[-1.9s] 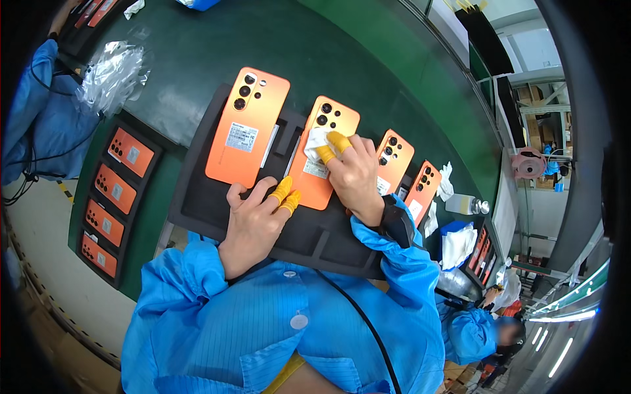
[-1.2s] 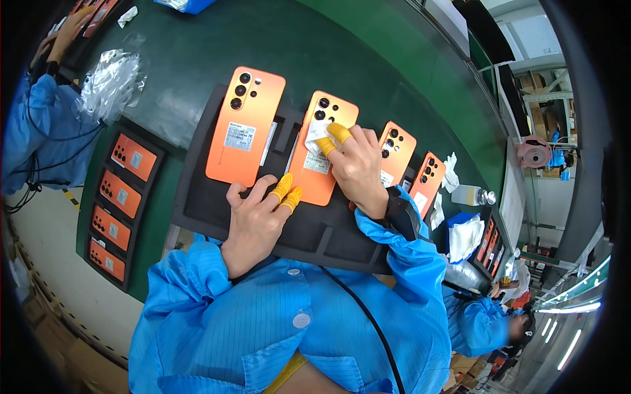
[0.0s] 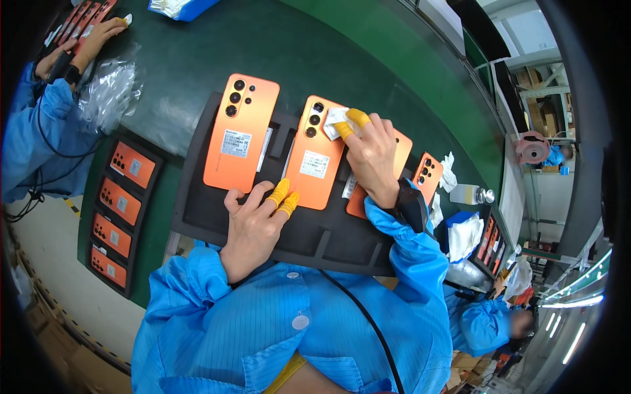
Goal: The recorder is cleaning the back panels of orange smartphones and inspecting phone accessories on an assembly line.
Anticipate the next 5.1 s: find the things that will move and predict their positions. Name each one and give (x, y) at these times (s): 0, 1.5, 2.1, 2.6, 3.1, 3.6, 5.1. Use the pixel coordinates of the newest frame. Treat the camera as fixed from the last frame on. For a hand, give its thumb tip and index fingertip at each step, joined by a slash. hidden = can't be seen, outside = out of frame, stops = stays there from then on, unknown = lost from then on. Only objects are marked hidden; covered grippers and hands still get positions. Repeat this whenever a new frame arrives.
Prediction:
white cleaning wipe: (336, 122) (334, 139) (255, 88) (253, 95) (255, 103) (263, 91) (240, 125)
left hand: (275, 215)/(287, 201) (277, 214)/(288, 200) (245, 198)/(243, 186) (244, 201)/(244, 193) (246, 201)/(244, 192) (247, 202)/(248, 190) (245, 202)/(244, 200)
right hand: (345, 136)/(345, 131) (342, 155)/(344, 152) (272, 100)/(269, 95) (269, 110)/(268, 105) (272, 117)/(269, 111) (277, 107)/(274, 103) (258, 144)/(256, 137)

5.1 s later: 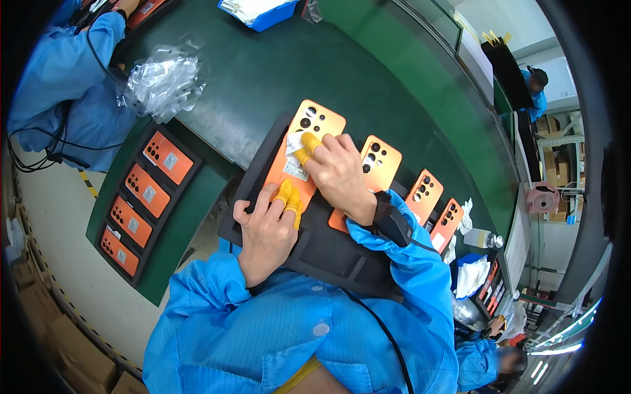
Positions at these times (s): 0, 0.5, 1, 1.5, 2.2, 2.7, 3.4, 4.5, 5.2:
white cleaning wipe: (296, 146) (319, 142) (326, 122) (295, 130) (446, 198) (428, 210) (455, 206) (471, 205) (469, 200)
left hand: (288, 218)/(288, 217) (286, 219)/(290, 207) (282, 219)/(287, 206) (266, 199)/(267, 189) (286, 265)/(295, 236) (395, 233)/(413, 224) (339, 294)/(359, 277) (317, 255)/(327, 246) (291, 235)/(293, 220)
right hand: (310, 167)/(309, 160) (329, 156)/(328, 152) (338, 136)/(337, 133) (304, 140)/(298, 127) (453, 209)/(444, 201) (442, 214)/(427, 209) (460, 216)/(453, 202) (474, 211)/(471, 204) (474, 210)/(471, 198)

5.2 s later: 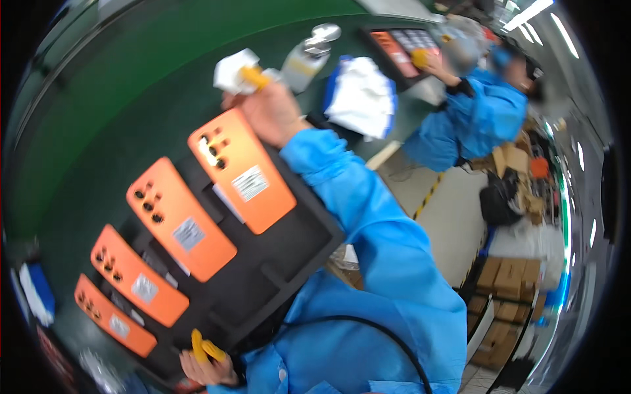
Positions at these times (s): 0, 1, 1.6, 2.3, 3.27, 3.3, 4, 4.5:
white cleaning wipe: (235, 72) (226, 91) (226, 88) (222, 92) (220, 94) (222, 93) (319, 42) (274, 133)
left hand: (203, 342)/(190, 338) (185, 355)/(183, 353) (182, 348)/(184, 353) (181, 345)/(185, 352) (182, 342)/(181, 346) (182, 341)/(181, 345) (255, 307)/(239, 286) (300, 296)/(275, 265)
right hand: (254, 67)/(234, 66) (239, 83)/(226, 89) (238, 83)/(224, 88) (235, 83)/(225, 90) (237, 80)/(221, 89) (238, 81)/(223, 88) (337, 61)/(326, 51) (290, 143)/(276, 134)

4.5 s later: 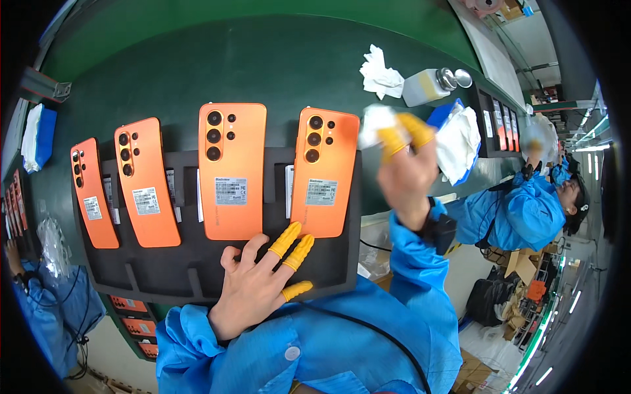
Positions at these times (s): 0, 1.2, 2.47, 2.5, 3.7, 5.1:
white cleaning wipe: (377, 125) (323, 131) (320, 148) (321, 153) (330, 169) (346, 132)
left hand: (306, 286)/(302, 245) (285, 275)/(293, 251) (288, 272)/(295, 245) (289, 272)/(295, 247) (288, 271)/(296, 246) (287, 272)/(291, 255)
right hand: (383, 142)/(380, 127) (338, 156)/(330, 140) (336, 176)/(330, 160) (334, 180)/(328, 164) (343, 195)/(339, 179) (362, 149)/(350, 136)

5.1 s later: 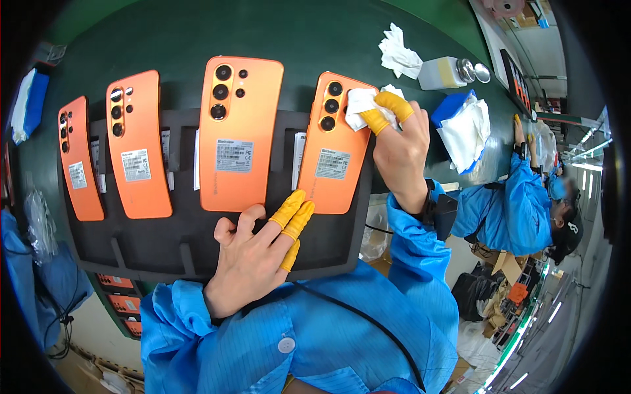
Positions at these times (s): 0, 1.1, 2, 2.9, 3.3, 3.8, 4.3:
white cleaning wipe: (362, 107) (263, 73) (256, 99) (255, 78) (257, 108) (267, 100) (265, 118)
left hand: (284, 249)/(290, 231) (239, 230)/(229, 221) (235, 231)/(226, 215) (236, 231)/(227, 217) (242, 231)/(230, 226) (241, 230)/(228, 219) (237, 230)/(229, 213)
right hand: (376, 127)/(366, 112) (289, 92)/(273, 80) (278, 127)/(273, 113) (278, 97)/(265, 87) (280, 135)/(271, 123) (287, 124)/(280, 110) (284, 145)/(274, 129)

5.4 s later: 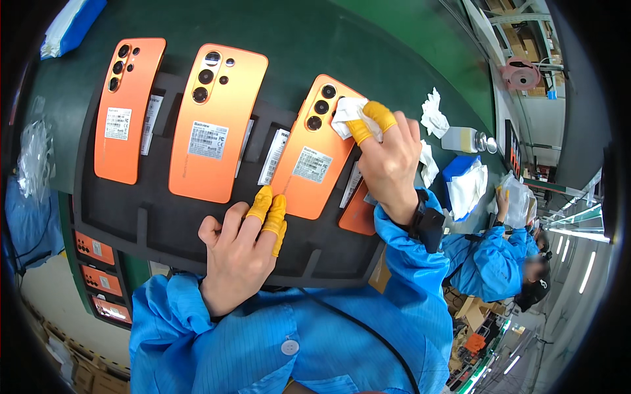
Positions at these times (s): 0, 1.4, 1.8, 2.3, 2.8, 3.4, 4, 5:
white cleaning wipe: (349, 116) (236, 88) (234, 92) (240, 112) (246, 115) (241, 120) (236, 136) (265, 91)
left hand: (273, 232)/(264, 224) (214, 249)/(211, 228) (211, 244)/(209, 235) (213, 245)/(207, 236) (217, 247)/(208, 243) stops
right hand: (362, 141)/(359, 131) (259, 108)/(256, 101) (258, 118)/(249, 104) (263, 138)/(251, 121) (267, 139)/(258, 124) (263, 149)/(252, 131) (263, 159)/(249, 145) (287, 113)/(278, 99)

